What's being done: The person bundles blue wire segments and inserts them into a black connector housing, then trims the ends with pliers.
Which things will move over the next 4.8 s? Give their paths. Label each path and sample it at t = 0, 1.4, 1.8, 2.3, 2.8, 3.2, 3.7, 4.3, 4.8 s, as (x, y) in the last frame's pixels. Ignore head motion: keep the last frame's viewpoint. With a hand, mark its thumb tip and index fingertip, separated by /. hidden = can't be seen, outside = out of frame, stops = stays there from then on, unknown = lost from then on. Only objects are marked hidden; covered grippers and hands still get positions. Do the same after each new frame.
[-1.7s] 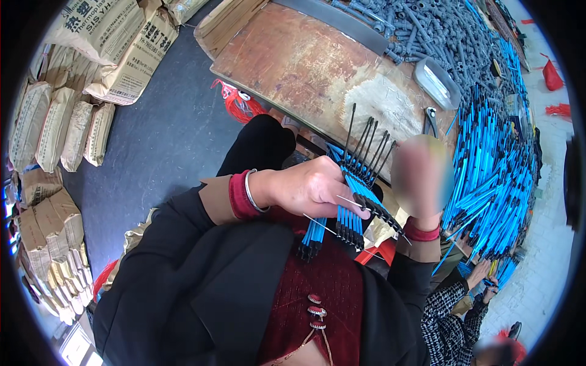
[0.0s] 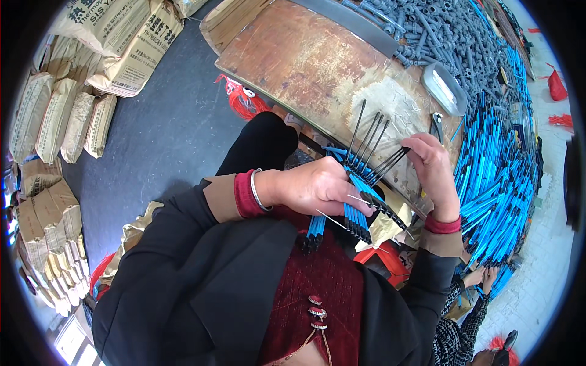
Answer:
bundle of blue and black umbrella ribs: (355, 192) (354, 182) (355, 183) (355, 179) (354, 178) (354, 175) (349, 177) (344, 177) (342, 177)
left hand: (345, 210)/(367, 211) (349, 206)/(369, 204) (349, 208)/(368, 206) (348, 203)/(370, 202) (346, 201)/(366, 200) (345, 197)/(368, 198) (344, 194)/(367, 197) (348, 199)/(363, 196) (348, 196)/(362, 189)
right hand: (414, 153)/(408, 144) (404, 131)/(395, 120) (405, 134)/(387, 120) (403, 129)/(389, 117) (401, 124)/(387, 115) (400, 122)/(386, 113) (397, 120)/(384, 111) (392, 118)/(383, 111) (383, 120)/(370, 106)

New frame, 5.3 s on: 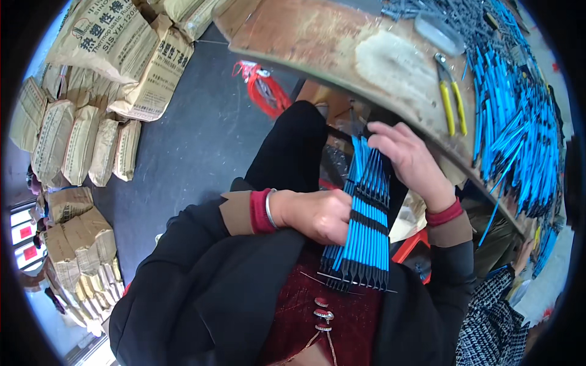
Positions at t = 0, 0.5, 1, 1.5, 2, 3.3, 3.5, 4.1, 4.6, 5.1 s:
bundle of blue and black umbrella ribs: (366, 218) (339, 200) (379, 161) (379, 159) (377, 160) (369, 165) (360, 167) (352, 161) (357, 155) (361, 150)
left hand: (350, 242)/(367, 241) (345, 221)/(358, 215) (383, 182)/(390, 176) (370, 184)/(378, 160) (362, 184)/(367, 156) (388, 162)/(399, 156) (391, 166)/(401, 158) (367, 143)/(378, 128) outside outside
right hand: (390, 151)/(376, 140) (346, 185)/(337, 175) (365, 184)/(372, 158) (357, 164)/(380, 156) (351, 164)/(373, 154) (355, 156)/(372, 143) (354, 158)/(366, 147) (351, 155)/(357, 147) (357, 149)/(358, 148) (361, 140)/(362, 138)

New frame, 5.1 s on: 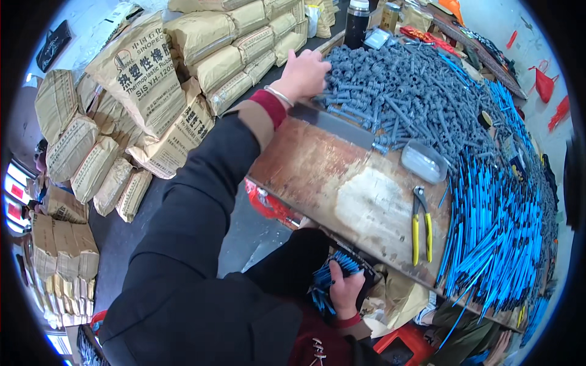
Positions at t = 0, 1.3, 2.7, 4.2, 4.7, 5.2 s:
bundle of blue and black umbrella ribs: (332, 271) (327, 276) (326, 275) (323, 276) (323, 273) (319, 279)
left hand: (320, 78)/(321, 73) (323, 244)/(339, 230) (321, 264)/(338, 236) stops
right hand: (334, 262)/(336, 260) (323, 272)/(331, 266) (317, 273)/(333, 261) (327, 264)/(341, 258) (323, 261)/(339, 256) (322, 262)/(339, 254)

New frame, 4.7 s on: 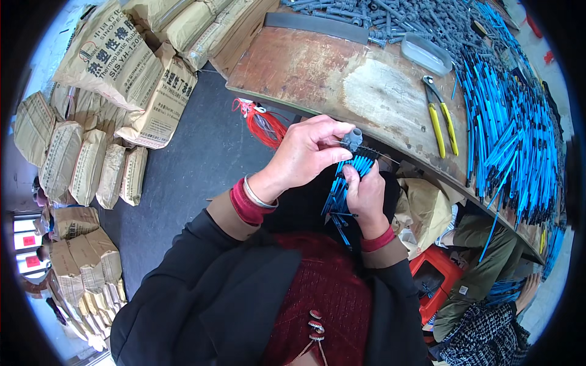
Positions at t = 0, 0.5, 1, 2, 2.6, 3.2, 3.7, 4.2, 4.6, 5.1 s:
bundle of blue and black umbrella ribs: (344, 181) (342, 186) (335, 192) (327, 196) (339, 195) (342, 192) (328, 187) (318, 181) (317, 187) (318, 192)
gray plastic notched connector: (353, 139) (351, 143) (340, 153) (326, 164) (347, 159) (348, 135) (328, 136) (321, 130) (319, 134) (314, 146)
left hand: (345, 154)/(353, 129) (344, 159)/(354, 131) (333, 167)/(346, 140) (313, 179)/(328, 155) (344, 163)/(356, 139) (345, 146)/(337, 124) (327, 149)/(320, 128) (317, 140)/(318, 121) (323, 148)/(325, 132) (316, 153)/(322, 137)
right hand: (342, 166)/(358, 158) (340, 168)/(357, 157) (339, 171)/(344, 160) (327, 181)/(331, 177) (345, 180)/(331, 178) (342, 157)/(339, 157) (341, 159)/(344, 155) (326, 154)/(338, 142) (322, 163)/(339, 146) (323, 170)/(324, 162)

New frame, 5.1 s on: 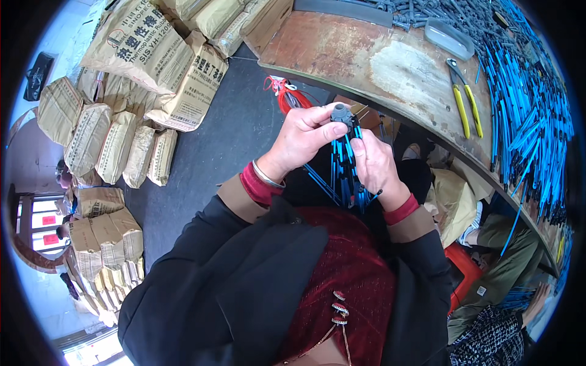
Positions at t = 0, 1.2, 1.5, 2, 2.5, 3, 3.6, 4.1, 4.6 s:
bundle of blue and black umbrella ribs: (344, 163) (347, 176) (343, 172) (341, 172) (346, 170) (345, 182) (362, 172) (353, 182) (349, 185)
gray plastic notched connector: (342, 116) (349, 134) (340, 129) (334, 122) (335, 126) (341, 135) (364, 132) (372, 146) (379, 144)
yellow-handled pliers: (462, 92) (462, 92) (462, 92) (462, 92) (462, 92) (462, 92) (462, 88) (501, 126) (427, 160)
left hand: (343, 123)/(349, 109) (360, 146)/(366, 124) (353, 147)/(358, 126) (356, 135)/(355, 121) (354, 136)/(351, 128) (363, 151)/(358, 143) (382, 150)/(375, 144) (389, 165)/(394, 156) (394, 189)/(390, 152)
right hand: (349, 141)/(351, 135) (361, 153)/(360, 148) (354, 149)/(352, 147) (348, 146)/(350, 143) (369, 152)/(369, 144) (363, 165)/(367, 156) (464, 110)/(472, 98) (492, 126)/(487, 101) (442, 174)/(442, 150)

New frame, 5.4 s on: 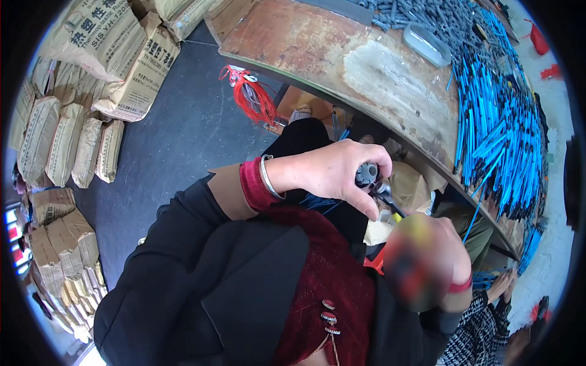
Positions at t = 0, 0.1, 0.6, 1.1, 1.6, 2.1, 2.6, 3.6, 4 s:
bundle of blue and black umbrella ribs: (322, 199) (325, 202) (326, 202) (326, 196) (330, 197) (326, 198) (329, 195) (331, 199) (333, 190)
gray plastic notched connector: (367, 174) (372, 183) (371, 181) (371, 168) (375, 166) (365, 170) (363, 158) (368, 173) (363, 149)
yellow-handled pliers: (392, 206) (390, 224) (392, 225) (393, 210) (403, 204) (397, 209) (400, 199) (406, 207) (395, 191)
left hand: (374, 218)/(381, 179) (373, 226)/(387, 192) (369, 222)/(380, 195) (378, 205)/(387, 177) (387, 201)/(387, 175) (377, 205)/(383, 176) (377, 194)/(377, 172) (377, 207)/(374, 189) (378, 183)/(375, 165)
right hand: (404, 251)/(401, 212) (394, 275)/(375, 240) (385, 277)/(378, 232) (387, 263)/(392, 214) (407, 240)/(411, 191) (404, 242)/(404, 205) (395, 244)/(401, 200) (410, 236)/(407, 229) (392, 223)/(392, 225)

